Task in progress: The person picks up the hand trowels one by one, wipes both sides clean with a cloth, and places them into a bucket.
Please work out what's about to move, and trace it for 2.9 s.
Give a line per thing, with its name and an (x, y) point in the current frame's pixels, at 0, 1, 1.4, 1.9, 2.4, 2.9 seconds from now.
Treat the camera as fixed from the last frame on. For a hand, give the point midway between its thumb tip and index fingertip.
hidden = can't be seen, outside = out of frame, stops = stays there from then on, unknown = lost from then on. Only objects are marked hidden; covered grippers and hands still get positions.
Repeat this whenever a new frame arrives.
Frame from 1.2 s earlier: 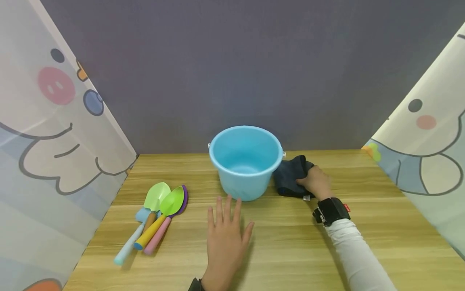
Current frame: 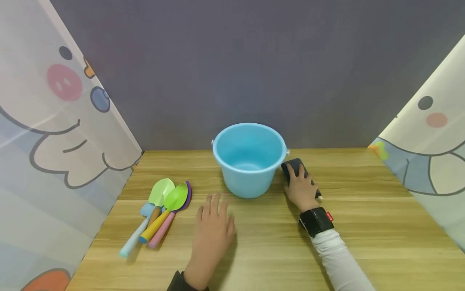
dark gray cloth: (296, 172) (294, 171) (294, 171) (297, 169) (303, 163) (315, 152)
green trowel with yellow handle: (166, 212) (168, 206) (169, 207) (166, 193) (170, 166) (215, 153)
left hand: (227, 211) (163, 220) (164, 220) (160, 205) (163, 171) (210, 158)
right hand: (290, 177) (299, 177) (300, 177) (303, 178) (312, 166) (325, 152)

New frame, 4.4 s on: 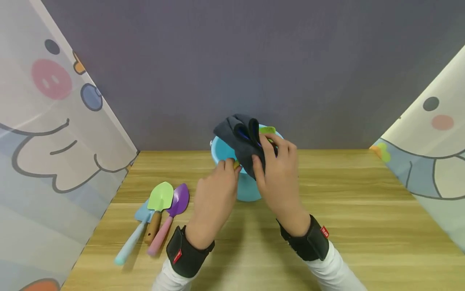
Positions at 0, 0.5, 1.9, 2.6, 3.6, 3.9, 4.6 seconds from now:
dark gray cloth: (243, 141) (242, 143) (275, 132) (287, 127) (293, 126) (299, 124) (308, 121)
green trowel with yellow handle: (247, 155) (247, 156) (249, 167) (251, 167) (248, 168) (247, 167) (238, 160)
left hand: (235, 173) (234, 174) (245, 175) (245, 175) (244, 174) (242, 173) (234, 167)
right hand: (256, 146) (247, 153) (283, 137) (296, 131) (298, 131) (307, 128) (313, 127)

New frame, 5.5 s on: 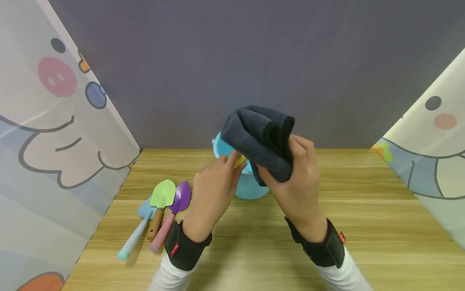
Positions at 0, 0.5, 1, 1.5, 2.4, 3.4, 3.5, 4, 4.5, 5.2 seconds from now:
dark gray cloth: (262, 140) (248, 144) (255, 142) (264, 140) (291, 127) (283, 127) (284, 127) (298, 121) (308, 119) (326, 114)
green trowel with yellow handle: (243, 158) (252, 154) (252, 156) (251, 161) (257, 161) (253, 159) (254, 160) (254, 159) (252, 160) (244, 152)
left hand: (240, 165) (233, 169) (239, 168) (247, 166) (249, 165) (245, 163) (245, 163) (246, 163) (243, 165) (238, 159)
right hand: (272, 148) (259, 154) (264, 151) (272, 146) (296, 133) (285, 137) (287, 135) (304, 126) (316, 124) (329, 120)

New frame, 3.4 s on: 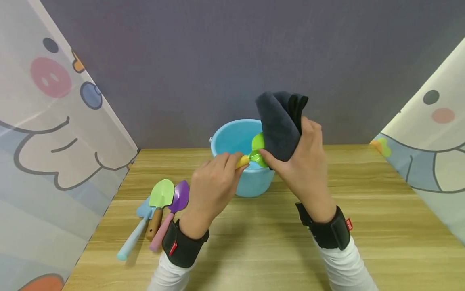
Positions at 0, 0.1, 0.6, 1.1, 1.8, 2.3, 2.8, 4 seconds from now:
dark gray cloth: (280, 124) (281, 124) (295, 118) (305, 116) (323, 110) (294, 126) (230, 154) (240, 144)
green trowel with yellow handle: (251, 157) (251, 158) (252, 157) (249, 158) (242, 150) (243, 151) (255, 145) (254, 159)
left hand: (242, 161) (242, 161) (243, 161) (240, 163) (235, 157) (237, 157) (243, 167) (244, 171)
right hand: (282, 134) (285, 132) (301, 123) (313, 120) (326, 116) (303, 137) (255, 156) (260, 148)

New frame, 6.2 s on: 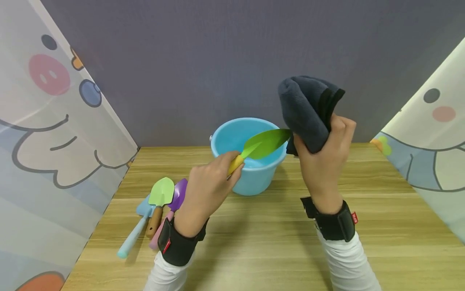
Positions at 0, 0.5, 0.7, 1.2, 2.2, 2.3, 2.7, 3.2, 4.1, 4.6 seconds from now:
dark gray cloth: (309, 112) (314, 110) (317, 109) (315, 113) (242, 145) (243, 145) (245, 144) (248, 142) (257, 138) (277, 128)
right hand: (317, 119) (322, 117) (324, 117) (322, 125) (256, 153) (256, 152) (258, 152) (261, 150) (269, 145) (285, 135)

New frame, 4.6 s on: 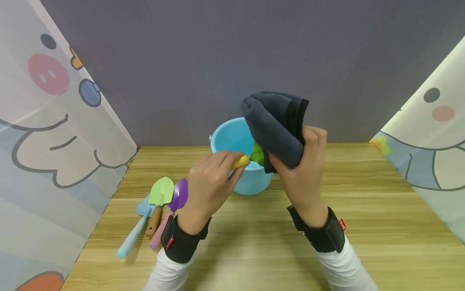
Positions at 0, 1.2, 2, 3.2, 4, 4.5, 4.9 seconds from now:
dark gray cloth: (277, 128) (298, 116) (304, 114) (310, 115) (306, 117) (303, 117) (302, 118)
left hand: (243, 159) (238, 158) (240, 158) (245, 159) (254, 160) (257, 162) (258, 163)
right hand: (285, 135) (304, 125) (312, 120) (319, 122) (314, 123) stops

